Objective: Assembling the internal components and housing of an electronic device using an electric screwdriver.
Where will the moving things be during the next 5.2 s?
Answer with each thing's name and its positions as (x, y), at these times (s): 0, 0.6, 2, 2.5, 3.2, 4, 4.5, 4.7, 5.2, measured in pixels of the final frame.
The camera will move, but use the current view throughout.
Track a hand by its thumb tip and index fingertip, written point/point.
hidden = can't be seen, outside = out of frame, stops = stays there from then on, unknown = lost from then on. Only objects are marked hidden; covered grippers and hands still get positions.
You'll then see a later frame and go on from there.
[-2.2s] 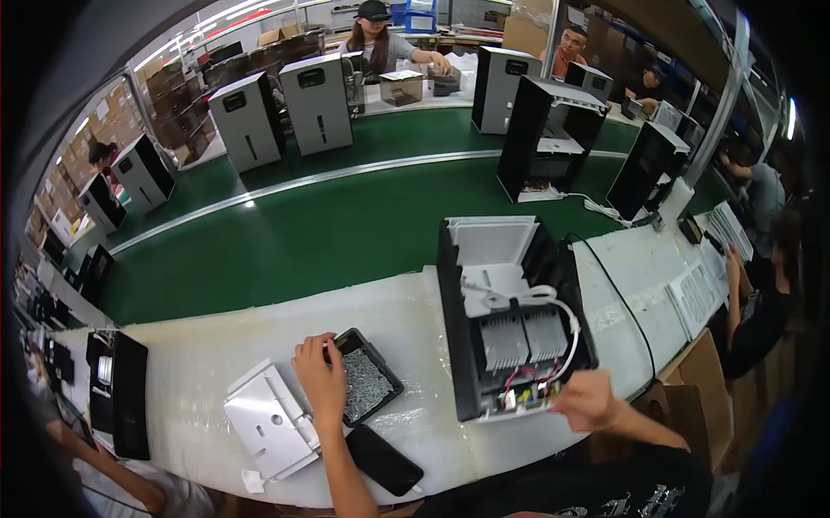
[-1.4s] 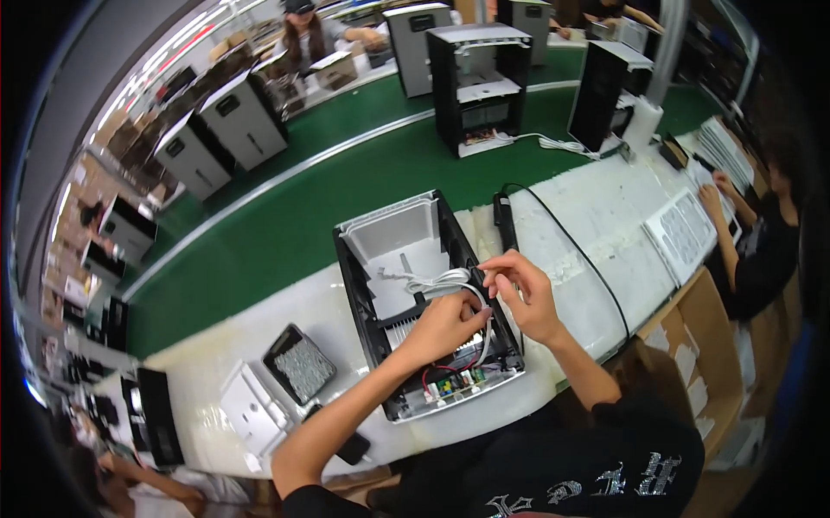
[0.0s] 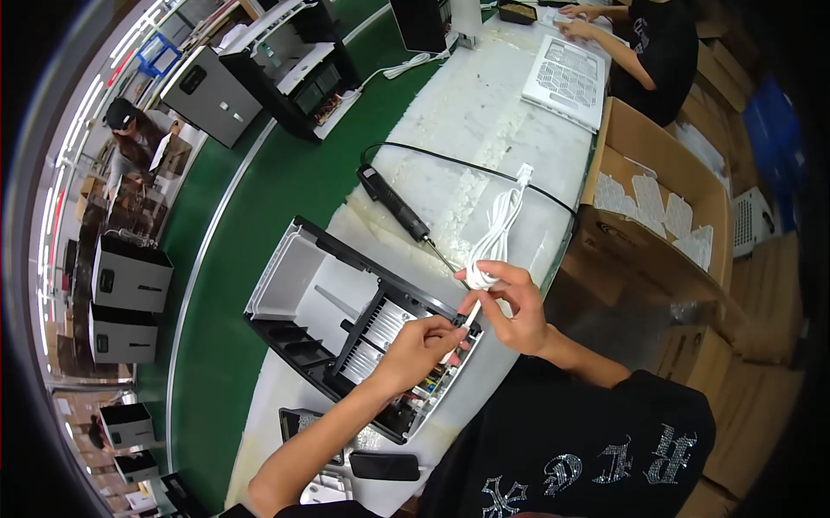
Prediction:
bundled white power cord: (494, 243) (483, 236) (436, 282) stops
white plastic divider panel: (327, 490) (327, 490) (317, 483) (314, 490) (299, 272) (325, 318) (356, 320) stops
left hand: (465, 331)/(464, 341) (470, 333)/(464, 347) (326, 479)/(303, 499) (311, 499)/(285, 507) (310, 374)/(279, 358) (328, 363)/(293, 352) (327, 360)/(292, 351) (323, 387)/(301, 374) (324, 433)/(321, 433)
right hand: (481, 297)/(481, 265) (482, 292)/(476, 261) (421, 234)/(401, 215) (401, 235)/(375, 222) (310, 264)/(293, 249) (345, 294)/(310, 299) (364, 294)/(336, 310) (368, 292)/(344, 304) (368, 295)/(348, 297)

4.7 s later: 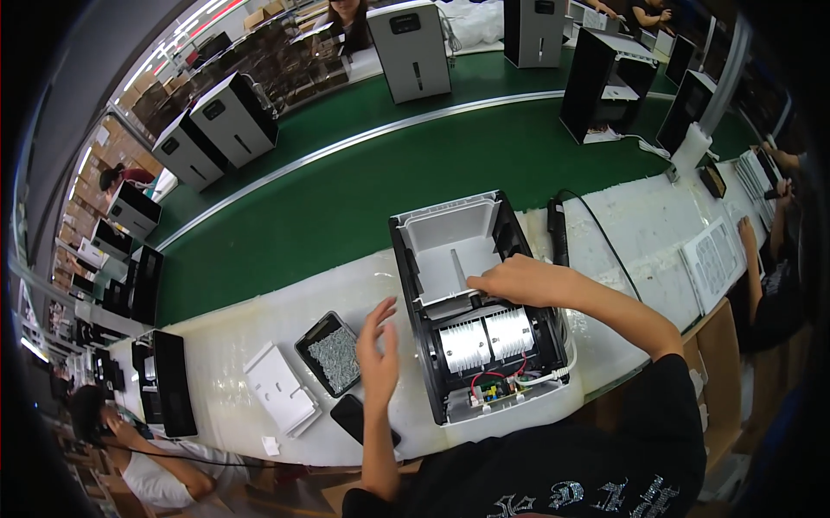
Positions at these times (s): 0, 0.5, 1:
left hand: (396, 327)/(387, 301) (338, 359)/(337, 357) (323, 339)/(324, 346)
right hand: (502, 289)/(476, 282) (504, 291)/(486, 280) (551, 237)/(569, 205)

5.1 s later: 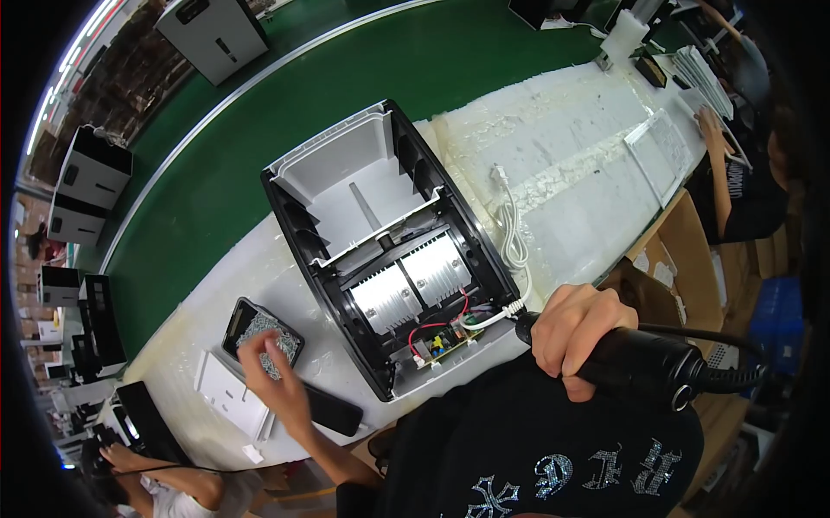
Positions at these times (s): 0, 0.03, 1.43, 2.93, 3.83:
black electric screwdriver: (616, 356) (616, 357) (626, 364) (701, 348) (701, 395)
left hand: (270, 346)/(273, 340) (262, 346)/(262, 340) (373, 360)/(374, 355) (372, 387)/(370, 381) (401, 396)/(413, 386)
right hand: (554, 395)/(571, 364) (554, 395)/(569, 365) (564, 397)/(577, 371) (765, 403)/(775, 373) (775, 395)/(757, 403)

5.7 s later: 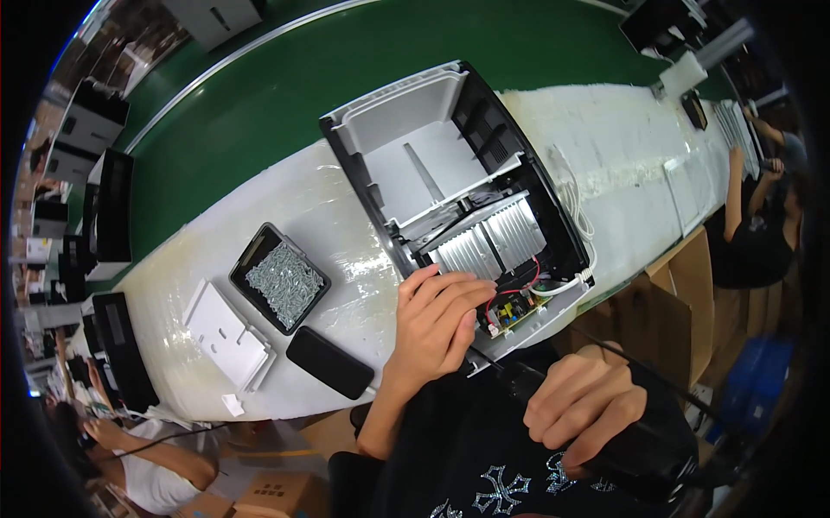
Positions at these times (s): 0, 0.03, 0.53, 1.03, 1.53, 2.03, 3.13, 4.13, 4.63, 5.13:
black and white device housing: (458, 214) (456, 217) (452, 209) (447, 208) (458, 209) (469, 208) (468, 231) stops
black electric screwdriver: (597, 425) (595, 424) (559, 431) (565, 407) (563, 429) (737, 314) (693, 196) (704, 197) (708, 216) (711, 235)
left hand: (472, 310)/(485, 293) (471, 310)/(484, 295) (481, 300)/(482, 301) (483, 295)/(478, 300) (468, 298)/(473, 307) (492, 331)/(489, 326) (290, 291)/(282, 277) (336, 236)/(337, 230) (460, 179)/(474, 219) (498, 189)/(491, 194)
right hand: (567, 475)/(564, 455) (559, 477)/(557, 456) (524, 472)/(533, 444) (554, 446)/(557, 414) (537, 461)/(532, 436) (771, 337)/(770, 314) (748, 218)/(743, 202) (751, 199)/(757, 182) (756, 226)/(766, 197) (758, 252)/(773, 222)

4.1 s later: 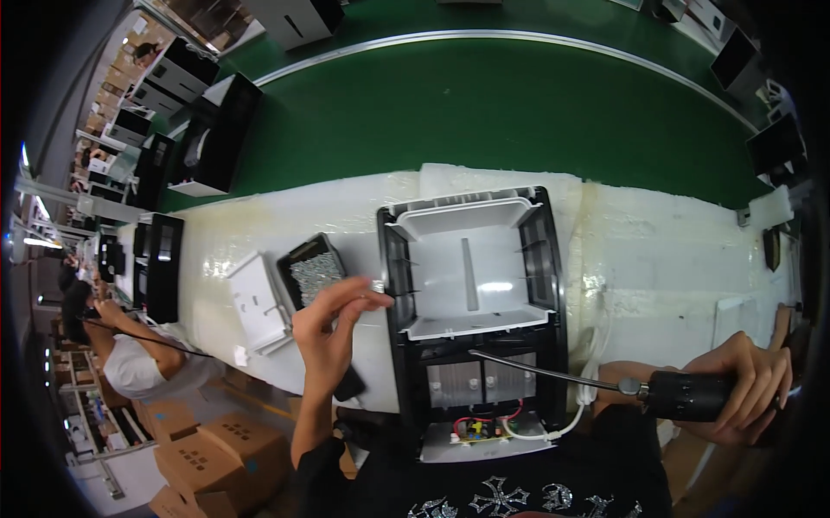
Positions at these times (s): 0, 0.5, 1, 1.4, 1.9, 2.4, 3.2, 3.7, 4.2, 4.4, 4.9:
black and white device housing: (475, 330) (475, 330) (475, 330) (479, 326) (477, 323) (478, 326) (476, 323) (478, 321) (494, 331) (481, 339) (486, 342)
black electric screwdriver: (707, 396) (702, 413) (697, 429) (731, 393) (703, 386) (732, 371) (661, 341) (658, 340) (663, 342) (663, 322) (719, 402)
left hand: (355, 294)/(358, 289) (454, 309)/(458, 341) (479, 334)/(484, 325) (469, 341)/(480, 329) (464, 335)/(474, 327) (462, 335)/(473, 327) (461, 338)/(473, 326) (463, 338)/(474, 327) (404, 365)/(370, 316) (429, 377)/(388, 317) (415, 294)/(472, 239)
right hand: (746, 426)/(766, 406) (733, 453)/(770, 419) unknown

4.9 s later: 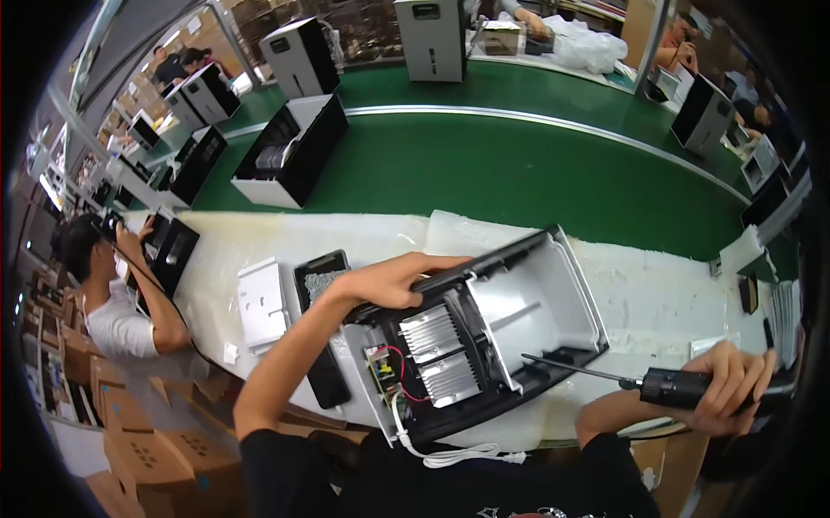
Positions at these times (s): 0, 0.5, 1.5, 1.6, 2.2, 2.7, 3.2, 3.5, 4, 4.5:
black and white device housing: (477, 337) (477, 347) (477, 347) (477, 347) (477, 347) (487, 347) (476, 344) (467, 337) (458, 329) (424, 294)
black electric screwdriver: (696, 390) (669, 380) (669, 395) (669, 395) (683, 396) (677, 323) (541, 188) (523, 203) (517, 219) (520, 222)
left hand: (420, 299)/(472, 259) (327, 303)/(321, 300) (324, 276)/(324, 271) (327, 278)/(327, 274) (442, 346)/(450, 347) (431, 307)/(433, 270) (425, 316)/(426, 289) (424, 313)/(426, 287) (425, 315)/(429, 287) (346, 336)/(349, 310)
right hand: (744, 413)/(754, 386) (737, 391)/(732, 376) (728, 421)/(745, 390) (734, 417)/(746, 390) (736, 408)/(739, 385) (766, 325)/(750, 291) (531, 174)/(542, 171) (497, 206)/(512, 198) (486, 228)/(506, 220) (488, 240)/(503, 226)

